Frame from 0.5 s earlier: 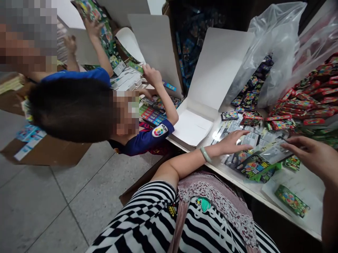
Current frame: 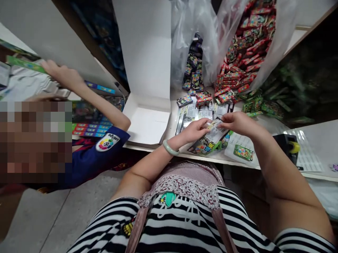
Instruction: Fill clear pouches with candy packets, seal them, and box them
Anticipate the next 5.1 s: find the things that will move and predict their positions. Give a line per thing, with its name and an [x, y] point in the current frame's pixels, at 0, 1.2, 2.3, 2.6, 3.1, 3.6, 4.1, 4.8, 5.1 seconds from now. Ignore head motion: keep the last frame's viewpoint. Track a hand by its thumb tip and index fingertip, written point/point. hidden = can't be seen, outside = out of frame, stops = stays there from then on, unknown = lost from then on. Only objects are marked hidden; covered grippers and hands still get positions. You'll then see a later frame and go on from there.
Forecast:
clear pouch with black and green print: [209, 138] [212, 123] [212, 150] [211, 154] [211, 155] [211, 154] [210, 155] [209, 152] [212, 154]
left hand: [209, 130]/[213, 124] [207, 119]/[209, 117] [207, 143]/[209, 122] [209, 135]/[211, 131] [213, 135]/[212, 132] [215, 132]/[211, 134] [212, 137]/[213, 136] [209, 134]/[209, 132] [214, 137]/[213, 135]
right hand: [214, 126]/[224, 127] [213, 129]/[214, 124] [223, 140]/[226, 129] [229, 138]/[227, 140] [225, 140]/[228, 138] [222, 135]/[224, 137] [225, 142]/[223, 138] [251, 142]/[251, 144] [245, 139]/[246, 141]

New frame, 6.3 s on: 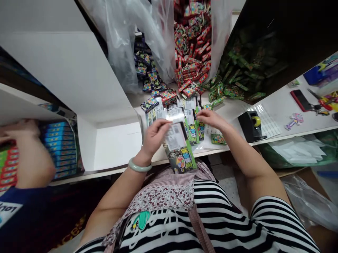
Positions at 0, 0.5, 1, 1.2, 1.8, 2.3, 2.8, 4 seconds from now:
clear pouch with black and green print: [178, 146] [177, 134] [177, 136] [178, 141] [171, 137] [182, 137] [184, 134] [186, 137]
green candy packet: [217, 103] [217, 102] [198, 121] [188, 123] [186, 133] [203, 132] [205, 128] [202, 135]
left hand: [168, 125]/[170, 123] [160, 127]/[157, 124] [169, 131]/[164, 123] [181, 130]/[179, 125] [181, 129]/[180, 130] [178, 146]/[188, 129] [183, 149]/[182, 122] [185, 151]/[185, 126]
right hand: [199, 117]/[197, 116] [216, 102]/[217, 102] [202, 122]/[198, 116] [191, 128]/[191, 122] [187, 143]/[178, 123] [197, 141]/[197, 124] [199, 137]/[204, 115] [200, 150]/[194, 127]

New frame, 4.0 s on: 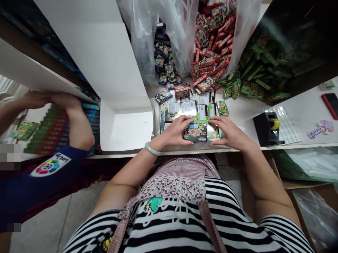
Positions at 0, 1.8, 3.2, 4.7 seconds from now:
clear pouch with black and green print: [195, 131] hidden hidden [186, 124]
left hand: [193, 145]/[196, 120] [193, 142]/[194, 133] [189, 138]/[189, 125] [189, 136]/[182, 114]
right hand: [209, 146]/[206, 122] [180, 136]/[185, 134] [172, 134]/[168, 131] [203, 124]/[204, 110]

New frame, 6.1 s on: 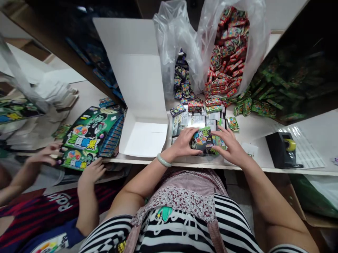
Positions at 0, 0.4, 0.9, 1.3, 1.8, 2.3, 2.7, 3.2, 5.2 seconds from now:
clear pouch with black and green print: [202, 139] [194, 132] [175, 125] [180, 124] [196, 130] [206, 142] [206, 136] [182, 129] [171, 125]
dark purple candy packet: hidden hidden hidden [204, 121] [230, 122] [223, 143] [219, 135] hidden hidden
left hand: [201, 153]/[200, 128] [197, 146]/[192, 122] [178, 134]/[179, 120] [183, 133]/[181, 119] [198, 145]/[192, 121] [203, 156]/[207, 131] [206, 152]/[205, 127] [185, 143]/[186, 121] [171, 129]/[174, 120]
right hand: [214, 145]/[211, 133] [212, 119]/[210, 113] [185, 91]/[183, 83] [206, 113]/[207, 112] [223, 130]/[227, 113] [227, 152]/[217, 140] [217, 149]/[215, 130] [195, 115]/[193, 111] [206, 106]/[208, 105]

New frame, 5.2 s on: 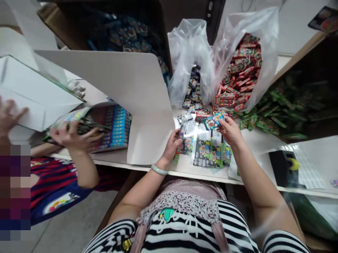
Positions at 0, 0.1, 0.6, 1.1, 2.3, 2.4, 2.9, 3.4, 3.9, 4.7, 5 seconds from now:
clear pouch with black and green print: [182, 135] [184, 141] [189, 142] [195, 141] [211, 146] [214, 149] [220, 155] [217, 151] [214, 168] [215, 172] [213, 173]
blue candy packet: [215, 121] [217, 129] [224, 142] [226, 147] [248, 139] [248, 151] [237, 157] [232, 155] hidden hidden hidden
left hand: [183, 139]/[184, 130] [185, 139]/[186, 130] [188, 142]/[189, 132] [199, 149]/[196, 132] [211, 163]/[211, 136] [212, 163]/[213, 137] [216, 171]/[223, 144] [214, 163]/[214, 140] [212, 160]/[209, 140] [215, 153]/[211, 152] [215, 153]/[210, 153]
right hand: [219, 120]/[219, 118] [222, 126]/[223, 123] [228, 138]/[228, 134] [224, 142]/[225, 131] [242, 151]/[246, 130] [245, 165]/[247, 139] [234, 169]/[229, 146] [222, 163]/[224, 149] [226, 155]/[231, 146] [222, 157]/[225, 154] [221, 155]/[224, 156]

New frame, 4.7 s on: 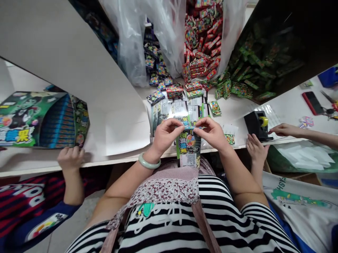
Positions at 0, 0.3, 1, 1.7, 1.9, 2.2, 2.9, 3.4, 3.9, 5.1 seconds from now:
clear pouch with black and green print: [189, 146] [187, 148] [184, 149] [182, 144] [183, 145] [183, 145] [182, 146] [182, 146] [184, 147] [124, 118]
left hand: [185, 127]/[182, 128] [185, 127]/[181, 128] [180, 134]/[180, 131] [174, 128]/[174, 127] [175, 128]/[175, 127] [175, 129]/[175, 128] [179, 129]/[179, 129] [184, 128]/[180, 128] [186, 137]/[181, 128] [141, 125]/[138, 112]
right hand: [193, 130]/[197, 127] [192, 128]/[196, 128] [190, 133]/[189, 133] [224, 124]/[224, 126] [224, 125]/[225, 127] [223, 125]/[226, 126] [179, 125]/[186, 124] [179, 125]/[184, 124] [181, 130]/[185, 128] [147, 140]/[147, 140]

